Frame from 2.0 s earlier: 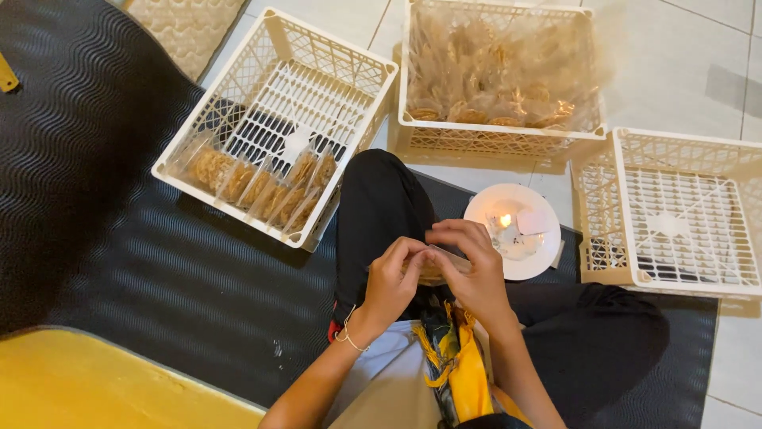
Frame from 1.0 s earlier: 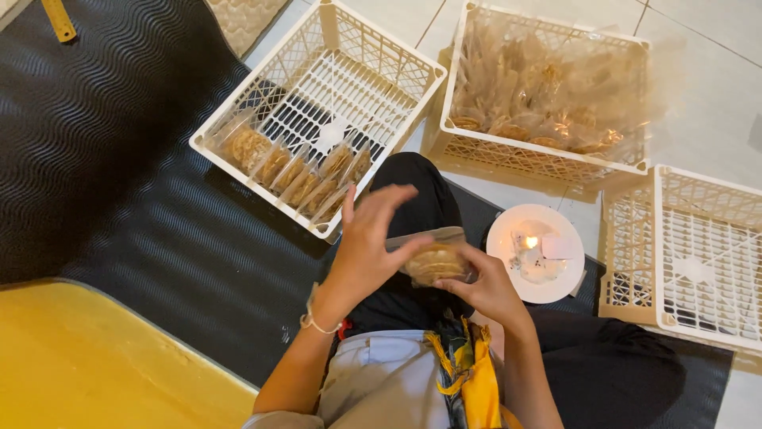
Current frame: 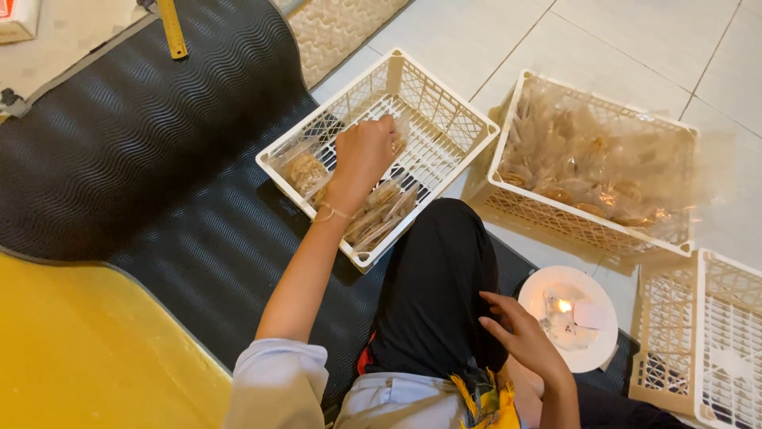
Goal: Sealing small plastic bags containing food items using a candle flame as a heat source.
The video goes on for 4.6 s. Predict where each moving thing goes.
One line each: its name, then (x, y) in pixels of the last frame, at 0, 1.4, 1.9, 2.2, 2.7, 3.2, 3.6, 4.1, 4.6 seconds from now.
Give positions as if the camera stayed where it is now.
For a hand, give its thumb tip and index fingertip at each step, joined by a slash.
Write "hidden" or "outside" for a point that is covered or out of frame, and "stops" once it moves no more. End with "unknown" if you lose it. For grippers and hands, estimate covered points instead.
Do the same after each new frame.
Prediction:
clear bag of round crackers: (391, 138) (361, 190) (359, 188) (346, 205) stops
white plastic crate full of bagged crackers: (594, 168) (594, 168) (594, 168) (594, 168) (594, 168) (595, 168) (583, 177) (584, 189) (594, 190)
left hand: (388, 135)/(384, 136) (376, 182)/(374, 184) (390, 178)/(382, 174) (430, 159)/(428, 143) (530, 217)/(538, 208) (533, 226)/(515, 187) (508, 230)/(499, 194) (496, 229)/(492, 198) (506, 229)/(506, 201)
right hand: (484, 322)/(481, 298) (489, 324)/(487, 303) (490, 326)/(489, 304) (495, 322)/(494, 303) (557, 307)/(556, 292) (624, 260)/(645, 244) (618, 258)/(624, 251) (611, 281)/(617, 270) (634, 283)/(648, 268)

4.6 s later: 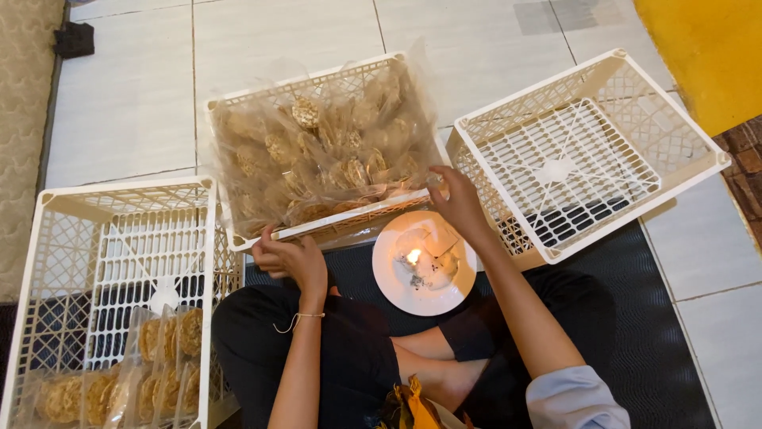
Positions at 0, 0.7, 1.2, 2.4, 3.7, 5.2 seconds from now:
clear bag of round crackers: (391, 191) (409, 187) (420, 238) (402, 299) (392, 300) (398, 298)
white plastic crate full of bagged crackers: (324, 155) (337, 169) stops
left hand: (304, 242)/(276, 225) (322, 233)/(309, 221) (409, 267)/(371, 222) (401, 277)/(396, 267) (377, 274)/(367, 262) (405, 278)/(402, 270)
right hand: (431, 190)/(429, 168) (418, 175)/(419, 173) (432, 222)/(437, 211) (435, 282)/(431, 280) (427, 283)/(422, 274) (419, 280)/(416, 273)

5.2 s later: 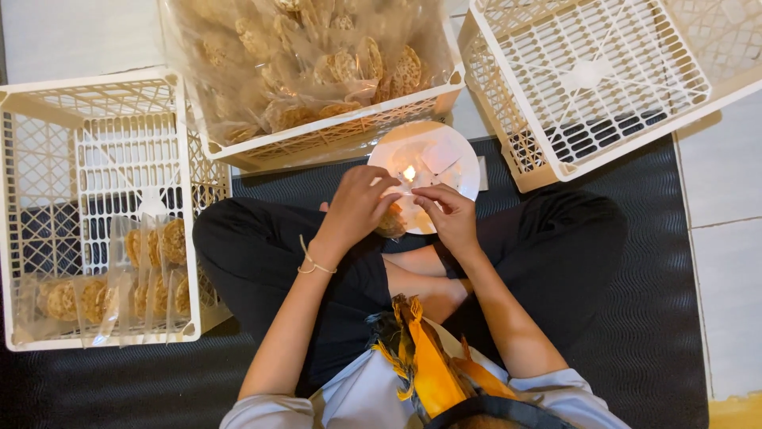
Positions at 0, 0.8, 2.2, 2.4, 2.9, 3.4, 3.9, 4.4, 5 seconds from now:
clear bag of round crackers: (392, 217) (393, 216) (402, 210) (407, 205) (438, 252) (449, 290) (450, 312) (460, 313) (455, 310)
left hand: (400, 196)/(398, 186) (398, 185)/(393, 193) (402, 188)/(393, 196) (403, 187)/(398, 196) (439, 233)/(433, 237) (453, 281)/(442, 287) (452, 302)/(450, 299) (464, 300)/(467, 306) (452, 292)/(458, 295)
right hand: (417, 198)/(413, 190) (421, 196)/(418, 178) (435, 186)/(417, 189) (425, 206)/(419, 196) (455, 233)/(448, 232) (462, 274)/(460, 258) (466, 277)/(459, 279) (476, 293)/(465, 284) (488, 285)/(466, 279)

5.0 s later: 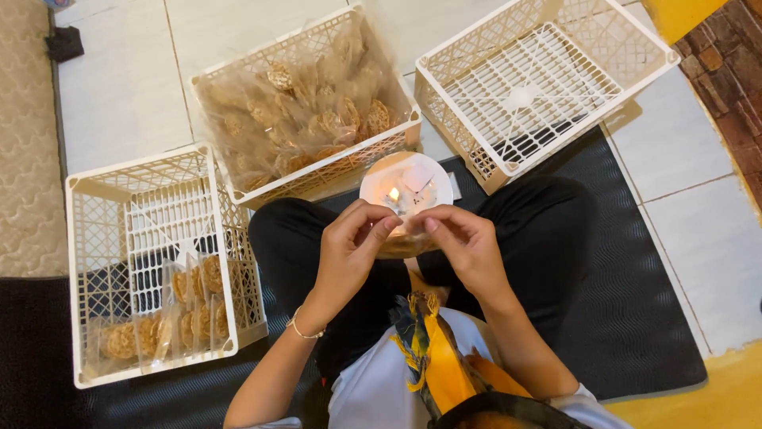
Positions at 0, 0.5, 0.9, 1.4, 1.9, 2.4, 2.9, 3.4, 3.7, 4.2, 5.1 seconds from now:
clear bag of round crackers: (405, 238) (410, 238) (410, 246) (403, 247) (391, 248) (396, 235) (398, 237) (404, 230) (405, 226) (414, 225) (426, 233)
left hand: (395, 219)/(401, 222) (400, 220)/(404, 225) (406, 231)/(410, 232) (396, 232)/(399, 237) (385, 230)/(390, 233) (383, 230)/(384, 230) (387, 231)/(387, 228) (381, 229)/(380, 224) (373, 218)/(375, 219) (365, 210)/(371, 215) (370, 199)/(378, 210)
right hand: (426, 220)/(412, 221) (427, 218)/(411, 214) (415, 230)/(412, 225) (409, 224)/(400, 226) (396, 230)/(385, 219) (407, 215)/(403, 215) (412, 213)/(407, 216) (425, 203)/(421, 205) (431, 197)/(427, 201) (440, 192)/(436, 193) (468, 180)/(463, 182)

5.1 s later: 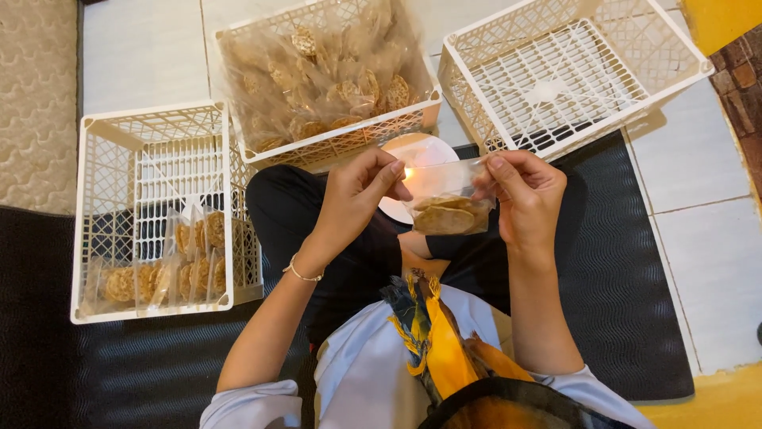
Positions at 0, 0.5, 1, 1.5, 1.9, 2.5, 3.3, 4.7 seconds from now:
clear bag of round crackers: (448, 205) (450, 201) (449, 198) (442, 206) (439, 211) (438, 205) (445, 198) (456, 189)
left hand: (398, 163)/(404, 176) (386, 156)/(401, 175) (393, 166)/(398, 179) (415, 175)/(418, 158) (440, 191)/(439, 187) (421, 183)/(423, 187) (402, 172)/(405, 178) (408, 162)/(414, 157)
right hand: (497, 158)/(491, 159) (497, 158)/(491, 157) (490, 156)/(484, 158) (466, 172)/(459, 174) (454, 179)/(446, 182) (461, 169)/(451, 175) (474, 159)/(466, 162) (498, 143)/(490, 143)

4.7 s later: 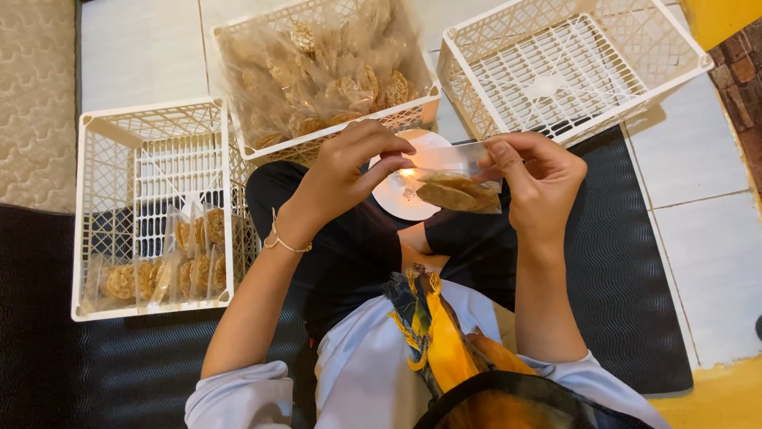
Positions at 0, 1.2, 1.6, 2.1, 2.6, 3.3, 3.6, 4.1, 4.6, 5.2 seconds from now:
clear bag of round crackers: (456, 185) (460, 184) (445, 202) (436, 199) (430, 205) (413, 215) (413, 215) (424, 211) (433, 203) (415, 209)
left hand: (408, 158)/(414, 153) (349, 129)/(362, 132) (436, 171)/(436, 168) (425, 170)/(421, 184) (422, 179)/(420, 200) (419, 185)/(420, 207) (416, 191)/(418, 209) (424, 202)/(428, 197) (421, 187)/(424, 192) (405, 195)/(412, 199)
right hand: (498, 138)/(490, 139) (501, 143)/(495, 148) (458, 166)/(453, 167) (448, 172)/(447, 150) (446, 178)/(437, 165) (437, 199)/(431, 194) (435, 199)/(429, 200) (441, 191)/(432, 189) (459, 183)/(446, 170) (430, 195)/(424, 191)

